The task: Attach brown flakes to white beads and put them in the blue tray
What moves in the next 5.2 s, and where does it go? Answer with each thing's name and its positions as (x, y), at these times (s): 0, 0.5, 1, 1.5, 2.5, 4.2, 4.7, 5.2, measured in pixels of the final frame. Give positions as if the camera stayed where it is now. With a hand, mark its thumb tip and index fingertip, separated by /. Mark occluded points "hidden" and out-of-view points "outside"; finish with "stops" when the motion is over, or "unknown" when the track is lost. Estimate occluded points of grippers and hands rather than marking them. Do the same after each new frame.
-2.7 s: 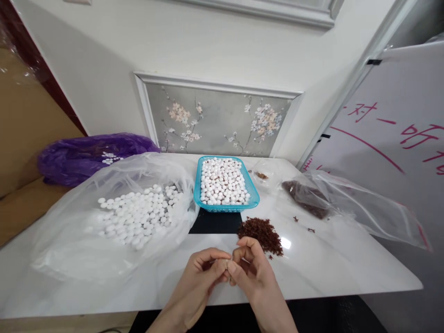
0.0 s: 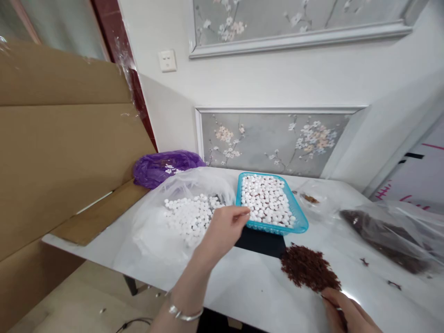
white bead: hidden (202, 233) (208, 220) (252, 255) (259, 283) (118, 180) hidden hidden
left hand: (249, 218)/(254, 215) (202, 235)/(211, 233) (210, 225)/(210, 217) (251, 256)/(254, 248) (258, 283)/(262, 271) (122, 179)/(122, 173) (174, 180)/(180, 175) (180, 211)/(181, 204)

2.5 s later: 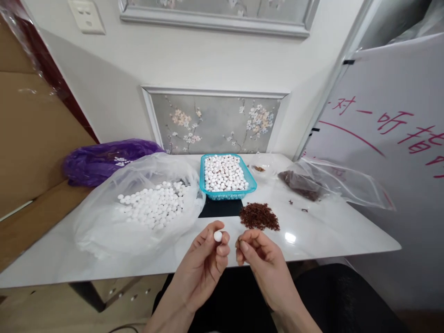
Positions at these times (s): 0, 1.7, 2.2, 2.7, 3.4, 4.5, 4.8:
white bead: (218, 236) (30, 180) hidden hidden hidden hidden hidden
small brown flake: (239, 240) hidden hidden hidden hidden (228, 231) (227, 231)
left hand: (217, 236)/(220, 226) (37, 178)/(35, 171) (122, 170)/(129, 164) (138, 206)/(140, 199) (162, 194)/(166, 191) (224, 221)/(224, 222) (222, 222)/(223, 223)

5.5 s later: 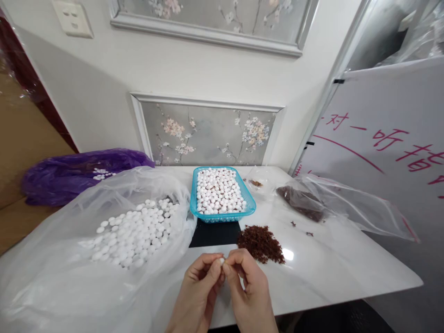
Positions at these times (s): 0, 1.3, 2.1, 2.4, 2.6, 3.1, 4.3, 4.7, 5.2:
white bead: (222, 262) (220, 261) (221, 269) (225, 267) (225, 271) (224, 274) (234, 287) (236, 284) (246, 299)
small brown flake: hidden (221, 264) hidden hidden hidden hidden hidden (237, 287) hidden
left hand: (222, 261)/(221, 258) (222, 259)/(220, 254) (227, 272)/(221, 266) (234, 276)/(225, 259) (236, 276)/(228, 265) (231, 276)/(228, 275) (240, 293)/(240, 287) (242, 293)/(242, 281) (251, 308)/(238, 269)
right hand: (228, 264)/(225, 273) (237, 253)/(234, 254) (254, 273)/(247, 279) (253, 259)/(248, 257) (252, 260)/(249, 261) (254, 260)/(250, 262) (258, 262)/(254, 263) (259, 265)/(253, 258) (247, 297)/(243, 302)

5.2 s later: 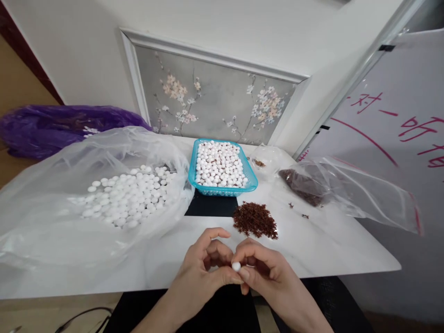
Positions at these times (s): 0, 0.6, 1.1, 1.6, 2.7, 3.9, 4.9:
white bead: (237, 266) (254, 234) (241, 176) hidden hidden hidden hidden
small brown flake: hidden hidden hidden hidden hidden (220, 247) (220, 239)
left hand: (240, 274)/(230, 240) (230, 255)/(227, 229) (226, 253)/(227, 232) (207, 229)/(216, 226) (142, 206)/(150, 198) (214, 241)/(214, 236) (213, 236)/(215, 233)
right hand: (238, 265)/(233, 269) (256, 232)/(253, 241) (244, 179)/(239, 180) (237, 198)/(231, 198) (240, 228)/(236, 228) (222, 248)/(221, 257) (225, 238)/(222, 249)

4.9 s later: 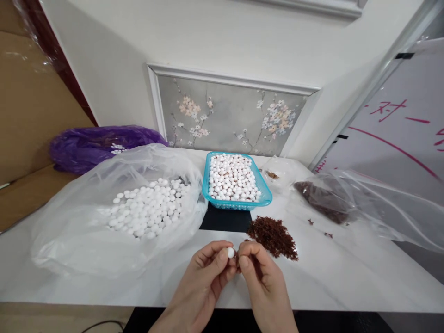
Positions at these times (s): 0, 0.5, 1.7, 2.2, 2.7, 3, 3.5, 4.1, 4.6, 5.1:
small brown flake: (237, 254) hidden (236, 258) (233, 263) (236, 261) (236, 262) (236, 262) (232, 260) hidden hidden
left hand: (229, 251)/(231, 247) (232, 254)/(232, 248) (225, 246)/(230, 244) (228, 248)/(233, 249) (230, 252)/(234, 250) (232, 256)/(232, 250) (235, 258)/(234, 254) (235, 260)/(233, 249) (236, 263)/(232, 257) (238, 189)/(245, 174)
right hand: (242, 254)/(239, 265) (239, 256)/(236, 256) (239, 261)/(237, 262) (236, 263)/(234, 265) (238, 259)/(238, 266) (240, 259)/(240, 269) (238, 257)/(240, 268) (272, 256)/(268, 252) (257, 242)/(249, 235) (256, 240)/(249, 235)

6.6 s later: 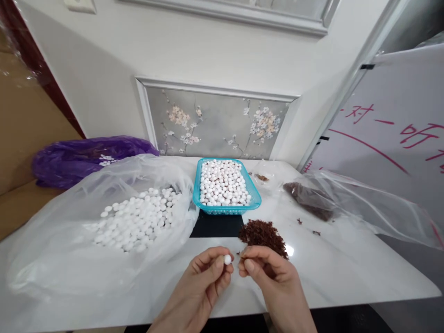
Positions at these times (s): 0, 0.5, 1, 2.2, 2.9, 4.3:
small brown flake: (242, 260) (230, 266) (227, 266) (225, 258) hidden hidden
left hand: (225, 258)/(226, 253) (220, 253)/(226, 259) (224, 256)/(226, 259) (225, 256)/(225, 251) (229, 266)/(226, 266) (188, 229)/(191, 225)
right hand: (245, 261)/(243, 260) (233, 264)/(233, 271) (230, 266)/(230, 276) (257, 251)/(254, 252) (243, 254)/(238, 246) (246, 257)/(240, 257)

